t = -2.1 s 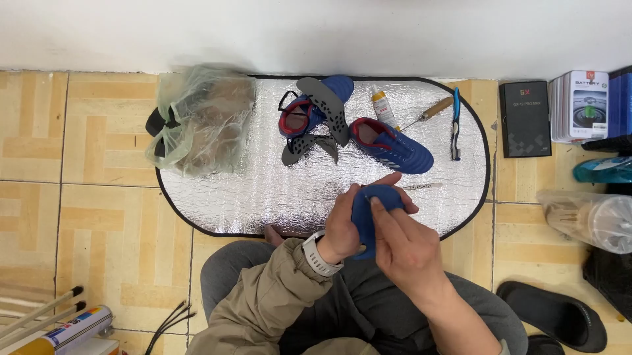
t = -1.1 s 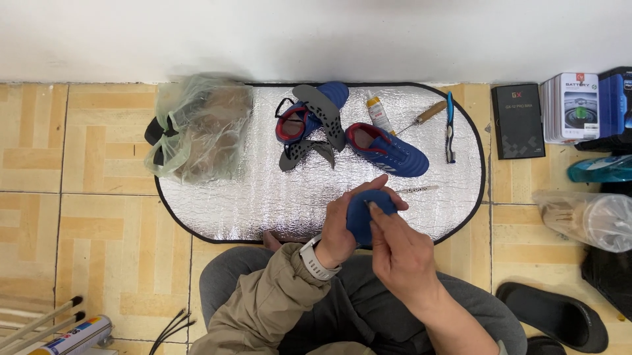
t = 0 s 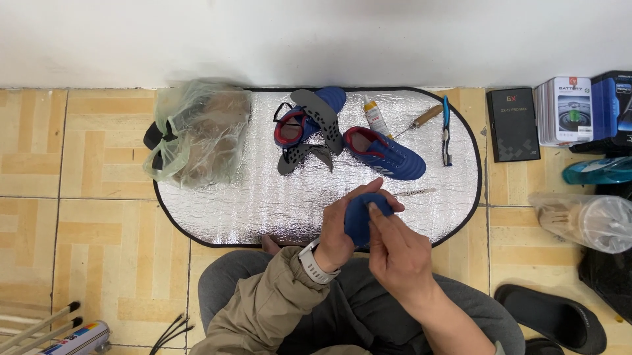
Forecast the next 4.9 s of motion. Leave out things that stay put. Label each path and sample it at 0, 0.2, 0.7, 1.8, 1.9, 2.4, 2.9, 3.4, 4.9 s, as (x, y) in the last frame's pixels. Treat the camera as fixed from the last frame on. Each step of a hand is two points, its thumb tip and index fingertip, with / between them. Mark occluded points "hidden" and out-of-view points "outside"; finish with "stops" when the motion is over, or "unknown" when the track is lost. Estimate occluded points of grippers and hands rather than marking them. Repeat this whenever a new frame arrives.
blue insole: (362, 216) (363, 214) (358, 208) (334, 200) (333, 203) (341, 218) (345, 231) stops
thin metal scraping tool with wooden handle: (367, 205) (358, 211) (356, 210) (392, 218) (414, 217) (387, 206) (383, 195) (381, 192) (374, 216)
left hand: (352, 200)/(382, 181) (353, 198)/(382, 180) (336, 193)/(371, 170) (289, 174)/(326, 145) (285, 168)/(326, 143) (315, 164)/(360, 161) (338, 167)/(376, 184) (340, 170)/(379, 183) (342, 172)/(381, 184)
right hand: (377, 222)/(372, 207) (367, 232)/(361, 213) (365, 233)/(359, 210) (398, 228)/(390, 215) (417, 223)/(409, 215) (405, 203)/(386, 203) (408, 179)/(383, 193) (403, 176)/(381, 190) (396, 203)/(378, 212)

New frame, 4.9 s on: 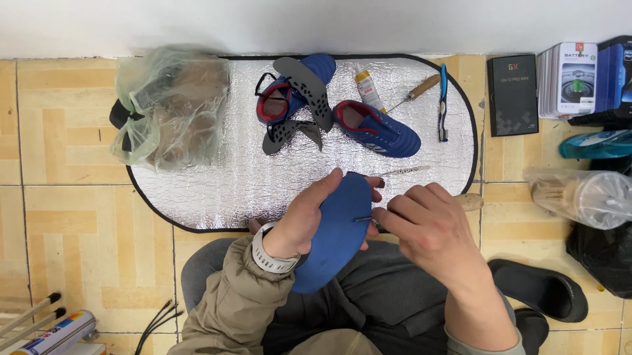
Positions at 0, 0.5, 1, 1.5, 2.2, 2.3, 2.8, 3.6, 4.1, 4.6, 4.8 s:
blue insole: (338, 234) (340, 237) (346, 199) (380, 173) (402, 176) (405, 176) (400, 176) (394, 175) (392, 168) stops
thin metal scraping tool with wooden handle: (371, 218) (415, 187) (377, 203) (376, 187) (397, 181) (379, 193) (377, 193) (400, 178) (377, 191) (372, 192) (383, 189)
left hand: (334, 166)/(378, 177) (329, 168)/(379, 171) (331, 170)/(345, 151) (339, 171)/(352, 161) (374, 206)/(374, 166) (370, 205)/(371, 170) (368, 211)/(371, 174) (366, 202)/(366, 168) (362, 200)/(358, 167) (356, 201)/(353, 168) (355, 198)/(349, 165)
right hand: (396, 204)/(375, 212) (432, 183)/(416, 183) (382, 204)/(374, 202) (386, 197)/(378, 187) (418, 193)/(400, 184) (398, 204)/(378, 195) (393, 213)/(387, 195) (423, 193)/(403, 179) (404, 206)/(383, 191) (391, 217)/(382, 194) (408, 207)/(383, 191)

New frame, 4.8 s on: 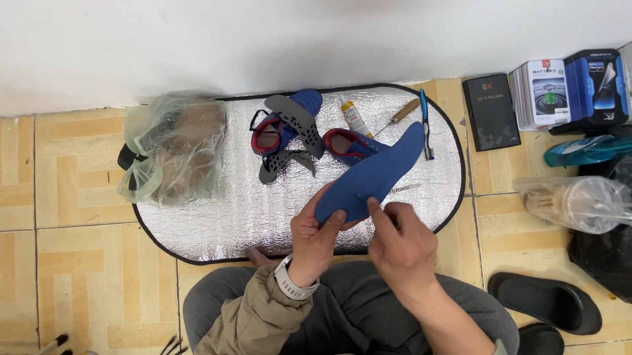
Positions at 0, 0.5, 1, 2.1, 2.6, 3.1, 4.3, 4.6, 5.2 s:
blue insole: (373, 177) (371, 177) (372, 175) (392, 173) (388, 185) (394, 182) (381, 181) stops
thin metal scraping tool with wooden handle: (365, 199) (379, 188) (370, 194) (369, 204) (395, 185) (392, 191) (386, 185) (388, 185) (377, 193)
left hand: (343, 211)/(335, 181) (347, 212)/(337, 182) (347, 211)/(333, 182) (358, 228)/(354, 186) (362, 233)/(362, 188) (359, 231)/(360, 189) (351, 232)/(356, 187) (351, 234)/(355, 188) (346, 233)/(352, 187)
right hand: (389, 214)/(365, 201) (402, 202)/(382, 191) (391, 206)/(370, 194) (393, 211)/(370, 204) (409, 194)/(397, 192) (400, 196)/(392, 194) (398, 204)/(394, 190) (401, 204)/(398, 187) (391, 213)/(384, 195)

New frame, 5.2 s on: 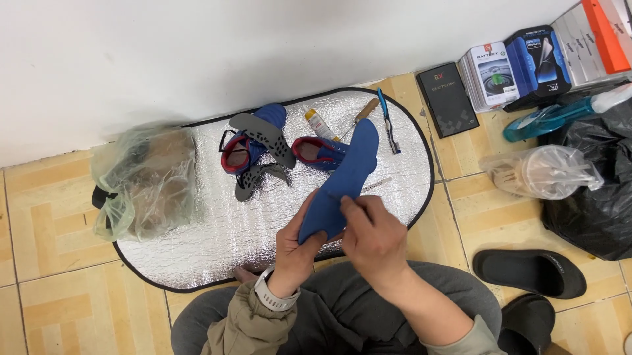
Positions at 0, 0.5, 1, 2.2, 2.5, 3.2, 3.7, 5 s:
blue insole: (343, 184) (341, 187) (339, 183) (334, 187) (340, 202) (341, 200) (342, 198) (344, 195)
thin metal scraping tool with wooden handle: (338, 198) (344, 191) (324, 212) (329, 213) (332, 206) (333, 203) (329, 211) (335, 207)
right hand: (354, 215)/(344, 199) (358, 204)/(345, 196) (338, 227)/(329, 212) (344, 220)/(332, 214) (347, 210)/(336, 208) (353, 217)/(339, 203) (348, 226)/(335, 212) (351, 221)/(341, 210)

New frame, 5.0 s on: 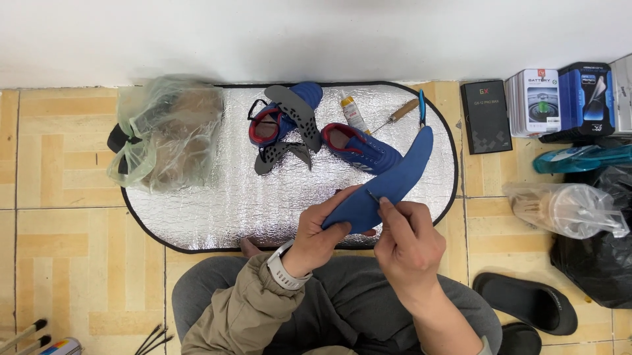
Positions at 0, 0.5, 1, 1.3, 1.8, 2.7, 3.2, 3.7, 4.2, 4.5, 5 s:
blue insole: (385, 188) (384, 192) (390, 186) (388, 187) (389, 186) (379, 189) (375, 192) (378, 188) (374, 192) stops
thin metal scraping tool with wooden handle: (376, 198) (387, 193) (373, 200) (377, 196) (370, 201) (352, 209) (373, 194) (343, 217) (357, 204) (353, 207) (340, 218)
right hand: (389, 216)/(384, 202) (398, 209)/(393, 197) (389, 216)/(381, 203) (391, 215)/(386, 200) (386, 224)/(379, 203) (366, 225)/(361, 211) (393, 204)/(377, 196) (357, 229)/(352, 217) (371, 219)/(367, 207) (370, 220)/(364, 209) (356, 230)/(349, 219)

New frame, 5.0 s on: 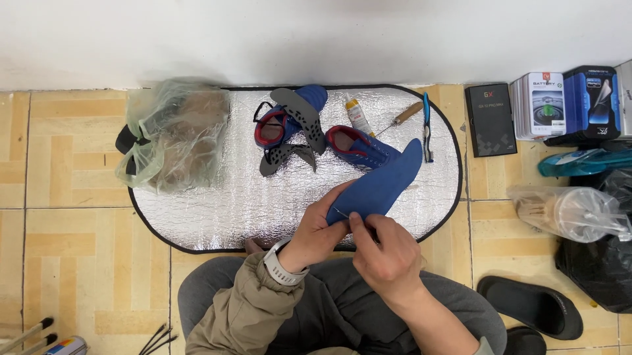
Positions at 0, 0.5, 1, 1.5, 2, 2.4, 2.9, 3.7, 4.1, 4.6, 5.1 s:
blue insole: (378, 186) (378, 187) (378, 187) (379, 188) (384, 188) (380, 183) (375, 181) (369, 175) (373, 177) (380, 179) (382, 178)
thin metal scraping tool with wooden handle: (346, 215) (346, 216) (345, 216) (350, 214) (362, 205) (368, 199) (398, 182) (376, 191) (358, 200) (382, 187) (373, 192)
left hand: (344, 227)/(360, 185) (344, 226)/(361, 186) (344, 227)/(361, 185) (349, 228)/(362, 186) (348, 225)/(359, 186) (348, 219)/(356, 179) (350, 218)/(355, 175) (346, 216)/(345, 176) (349, 216)/(348, 179) stops
right hand: (361, 227)/(354, 216) (363, 233)/(353, 217) (363, 236)/(353, 216) (367, 228)/(360, 213) (384, 217)/(364, 207) (391, 211)/(370, 203) (418, 196)/(400, 187) (397, 198)/(380, 195) (380, 211)/(360, 202) (403, 198)/(384, 190) (398, 203)/(376, 194)

